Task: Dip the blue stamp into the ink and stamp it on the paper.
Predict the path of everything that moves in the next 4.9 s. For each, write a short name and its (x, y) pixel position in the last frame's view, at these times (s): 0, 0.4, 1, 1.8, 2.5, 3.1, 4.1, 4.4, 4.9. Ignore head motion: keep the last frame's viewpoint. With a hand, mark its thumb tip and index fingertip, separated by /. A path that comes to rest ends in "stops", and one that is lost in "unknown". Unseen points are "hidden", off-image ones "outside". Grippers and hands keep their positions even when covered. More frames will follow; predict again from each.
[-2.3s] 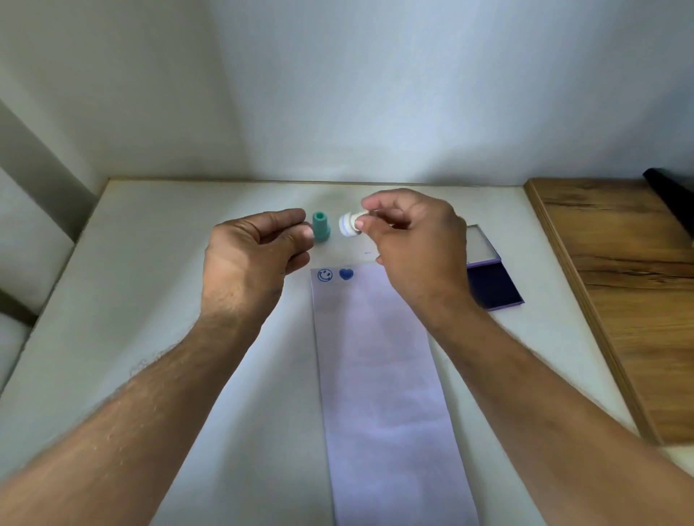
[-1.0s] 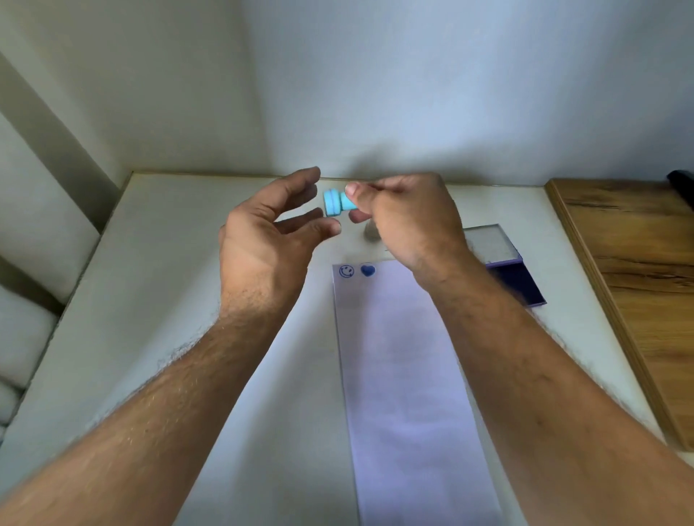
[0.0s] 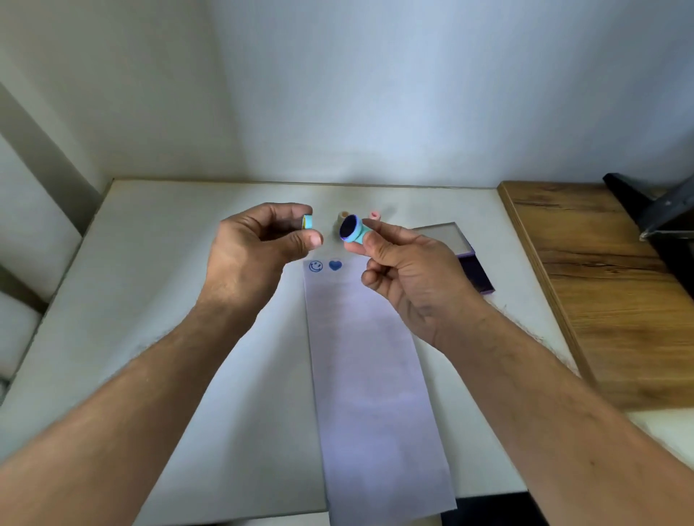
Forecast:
turquoise blue stamp: (354, 229) (335, 224) (341, 223) (435, 257) (442, 278) (439, 281) (357, 252) (357, 257) (353, 261)
turquoise stamp cap: (308, 222) (280, 251) (277, 269) hidden hidden hidden hidden hidden hidden
left hand: (319, 239)/(311, 211) (297, 256)/(279, 240) (282, 274)/(285, 253) (352, 247)/(346, 226) (311, 249)/(333, 235) (294, 251)/(317, 235) (336, 277)/(337, 244) (334, 280)/(328, 252) (335, 282)/(327, 254)
right hand: (361, 241)/(356, 227) (331, 240)/(331, 214) (341, 237)/(338, 214) (441, 252)/(436, 238) (438, 277)/(442, 260) (441, 273)/(441, 263) (360, 241)/(364, 225) (355, 248)/(361, 231) (348, 256)/(352, 236)

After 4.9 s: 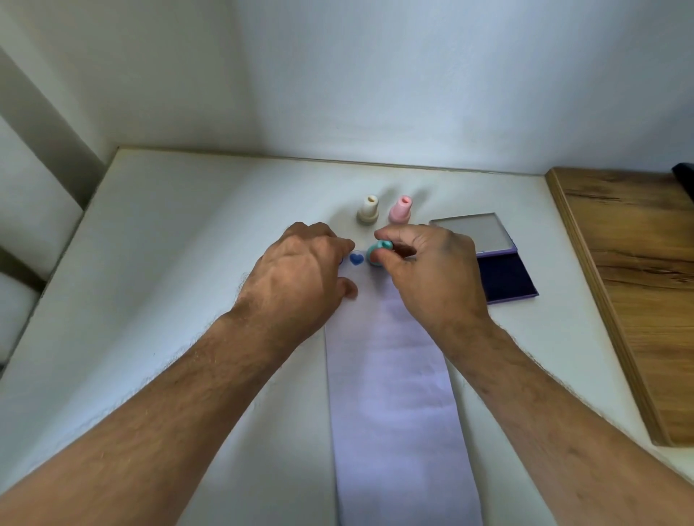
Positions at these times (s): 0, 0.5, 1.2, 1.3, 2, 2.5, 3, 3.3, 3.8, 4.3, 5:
turquoise blue stamp: (377, 253) (374, 259) (377, 249) (386, 228) (374, 217) (357, 221) (359, 220) (359, 219) (360, 219) (363, 221) (372, 240)
turquoise stamp cap: hidden hidden hidden hidden (299, 249) (331, 207) (335, 217) (340, 216) (345, 217) (348, 220) (360, 240)
left hand: (356, 275)/(349, 242) (357, 275)/(352, 240) (356, 261)/(352, 236) (334, 238)/(346, 216) (302, 250)/(310, 234) (327, 200)/(326, 201) (333, 205)/(344, 208) (337, 214)/(355, 202) (334, 220)/(354, 204) (348, 233)/(354, 208) (367, 257)/(387, 228)
right hand: (373, 247)/(378, 224) (378, 244)/(377, 246) (380, 241)/(378, 222) (395, 223)/(393, 206) (382, 229)/(379, 206) (367, 238)/(360, 209) (370, 232)/(364, 203) (371, 226)/(368, 198) (371, 225)/(374, 206) (379, 214)/(376, 213) (385, 227)/(383, 223)

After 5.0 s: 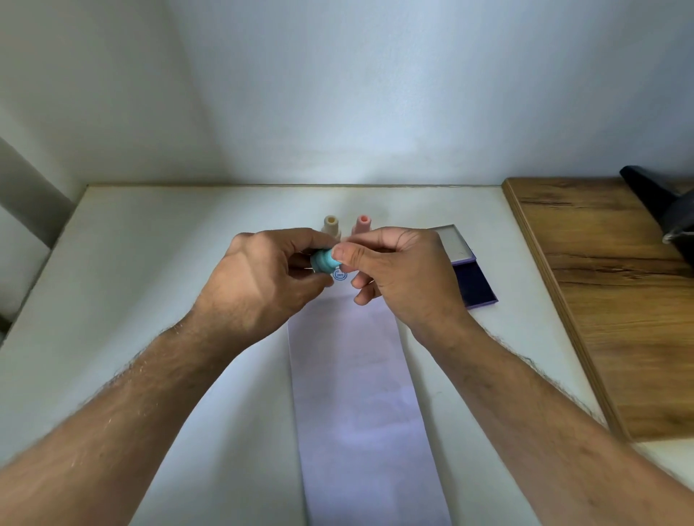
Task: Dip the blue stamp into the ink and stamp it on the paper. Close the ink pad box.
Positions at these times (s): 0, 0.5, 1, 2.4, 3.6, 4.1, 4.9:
turquoise blue stamp: (327, 260) (293, 239) (287, 243) stops
purple ink pad box with hinged lid: (465, 267) (465, 267) (465, 267) (465, 267) (448, 267) (468, 286) (462, 280)
left hand: (325, 277)/(341, 248) (300, 252)/(294, 232) (295, 249)/(282, 223) (401, 233)/(414, 216) (430, 230)/(445, 220) (468, 309)/(475, 280) (474, 312)/(449, 275)
right hand: (339, 248)/(339, 243) (348, 220)/(344, 233) (351, 216)/(347, 232) (419, 306)/(487, 250) (443, 314)/(505, 246) (467, 311)/(493, 242) (476, 299)/(475, 269)

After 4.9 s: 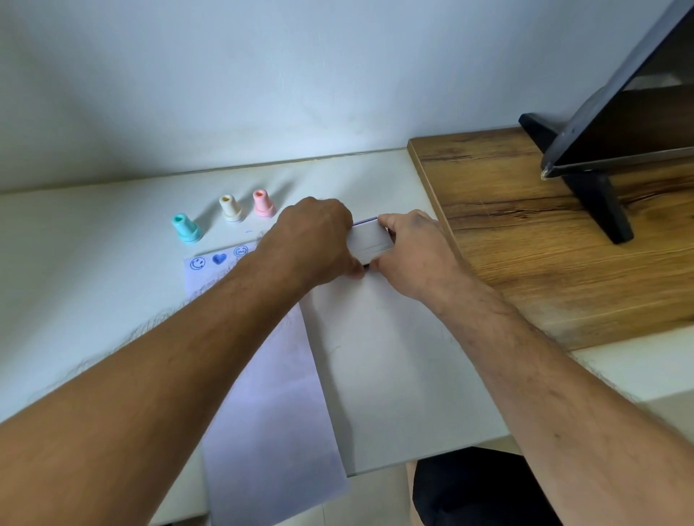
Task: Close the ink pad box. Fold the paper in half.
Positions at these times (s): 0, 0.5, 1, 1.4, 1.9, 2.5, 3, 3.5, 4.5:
purple ink pad box with hinged lid: (368, 242) (365, 242) (351, 245) (380, 236) stops
long white paper sheet: (266, 380) (266, 380) (266, 380) (266, 380) (266, 380) (225, 367) (219, 363) (228, 360) (230, 360)
left hand: (369, 268)/(348, 238) (362, 264)/(348, 225) (314, 213)/(317, 178) (172, 269)/(181, 245) (211, 284)/(203, 247) (176, 257)/(155, 253) (182, 276)/(179, 244) (179, 268)/(179, 236) (187, 277)/(175, 245)
right hand: (373, 256)/(374, 228) (384, 245)/(380, 222) (392, 248)/(379, 228) (283, 237)/(276, 206) (250, 259)/(248, 233) (229, 245)/(219, 238) (227, 267)/(212, 232) (222, 253)/(219, 226) (223, 260)/(209, 237)

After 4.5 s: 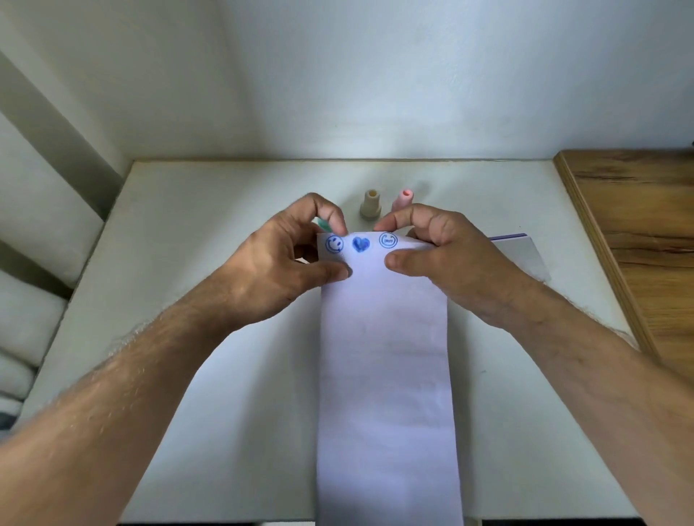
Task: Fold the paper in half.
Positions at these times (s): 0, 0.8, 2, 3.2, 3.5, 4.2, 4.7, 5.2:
long white paper sheet: (385, 369) (398, 380) (390, 379) (391, 375) (395, 367) (367, 366) (376, 370) (376, 368)
left hand: (349, 275)/(344, 240) (350, 279)/(360, 242) (353, 260)/(361, 252) (370, 260)/(370, 262) (355, 247)/(351, 246) (367, 283)/(372, 253) (365, 288)/(365, 243) (371, 320)/(357, 236)
right hand: (382, 263)/(374, 236) (388, 265)/(370, 247) (387, 264)/(372, 252) (393, 247)/(395, 258) (410, 234)/(404, 246) (402, 238)/(392, 232) (377, 294)/(361, 243) (367, 292)/(380, 242)

